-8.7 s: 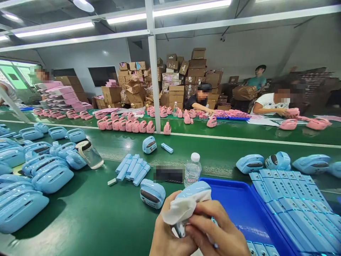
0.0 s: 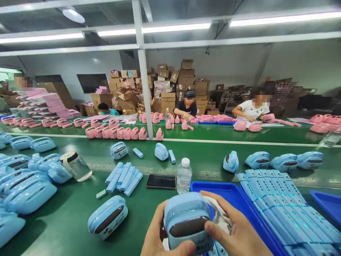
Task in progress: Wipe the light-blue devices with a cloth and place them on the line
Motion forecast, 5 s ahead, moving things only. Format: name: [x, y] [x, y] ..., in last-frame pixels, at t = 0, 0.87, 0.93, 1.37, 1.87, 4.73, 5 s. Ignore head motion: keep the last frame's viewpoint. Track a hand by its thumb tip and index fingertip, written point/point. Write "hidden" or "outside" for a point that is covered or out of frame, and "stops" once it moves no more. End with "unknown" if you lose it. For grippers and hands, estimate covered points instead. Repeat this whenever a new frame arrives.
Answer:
light-blue speaker with handle: [188, 222] [183, 231] [181, 230] [174, 228] [173, 225] [170, 153] [169, 155]
white wiping cloth: [220, 217] [210, 229] [208, 229] [196, 219] [184, 222] hidden outside
left hand: [193, 244]/[182, 205] [188, 241]/[177, 206] [185, 242]/[178, 206] [173, 232]/[164, 209] [182, 242]/[171, 211] [177, 150]/[173, 143] [180, 151]/[173, 145]
right hand: [203, 225]/[198, 198] [195, 232]/[185, 205] [193, 230]/[184, 205] [199, 220]/[193, 203] [167, 248]/[164, 230] unknown

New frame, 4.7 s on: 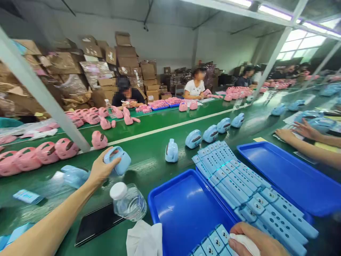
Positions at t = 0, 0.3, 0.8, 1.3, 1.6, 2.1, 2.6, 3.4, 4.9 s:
white wiping cloth: hidden outside [230, 228] outside outside outside outside outside outside
light-blue stick microphone: hidden hidden [237, 243] outside outside outside outside outside outside

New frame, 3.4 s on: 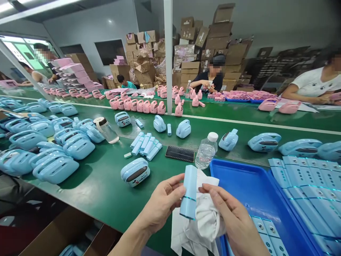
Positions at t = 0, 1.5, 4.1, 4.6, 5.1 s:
white wiping cloth: [208, 215] [209, 209] hidden hidden [231, 160]
light-blue stick microphone: [189, 192] [203, 186] [182, 127] [176, 129] [176, 129]
light-blue speaker with handle: [229, 140] [229, 140] [229, 140] [203, 135] [186, 147]
left hand: [189, 187]/[191, 174] [181, 186]/[191, 184] [187, 126]/[184, 126] [207, 127]/[205, 128] [192, 149]/[197, 134]
right hand: [211, 188]/[201, 185] [201, 175]/[197, 181] unknown

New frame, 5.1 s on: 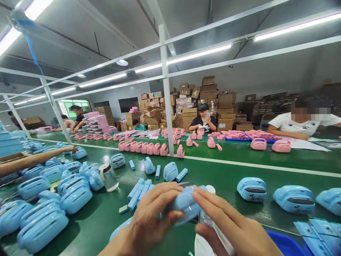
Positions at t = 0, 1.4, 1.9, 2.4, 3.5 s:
white wiping cloth: [218, 233] outside outside outside outside
light-blue speaker with handle: [184, 203] outside outside outside outside
left hand: [182, 213]/[185, 196] outside/[190, 249] outside/[178, 231] outside/[180, 251] outside/[183, 249]
right hand: [207, 229]/[198, 199] outside/[199, 245] outside outside outside

